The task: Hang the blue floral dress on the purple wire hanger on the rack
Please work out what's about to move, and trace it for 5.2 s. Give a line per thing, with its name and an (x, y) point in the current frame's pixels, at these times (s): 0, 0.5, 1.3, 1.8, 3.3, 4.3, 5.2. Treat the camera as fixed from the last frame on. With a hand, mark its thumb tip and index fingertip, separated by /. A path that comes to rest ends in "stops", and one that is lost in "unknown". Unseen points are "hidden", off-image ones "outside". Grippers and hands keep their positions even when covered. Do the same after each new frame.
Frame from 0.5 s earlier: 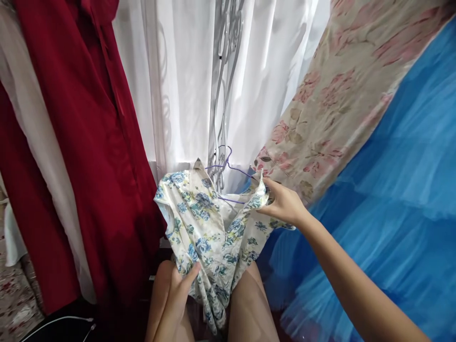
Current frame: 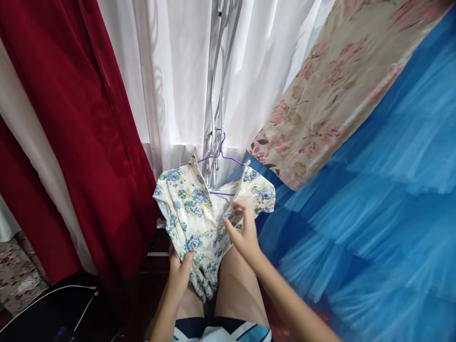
blue floral dress: (203, 223) (208, 217) (222, 213) (215, 208) (223, 201) (242, 205) (220, 253)
left hand: (193, 252)/(190, 244) (198, 257)/(195, 243) (221, 248)/(221, 255) (215, 253)/(218, 253) (171, 181)/(171, 184) (233, 212)/(236, 216) (197, 249)/(183, 248)
right hand: (229, 218)/(233, 204) (219, 223)/(220, 234) (224, 240)/(223, 252) (220, 193)/(221, 202) (228, 196)/(229, 203) (243, 204)/(248, 197) (241, 248)/(234, 248)

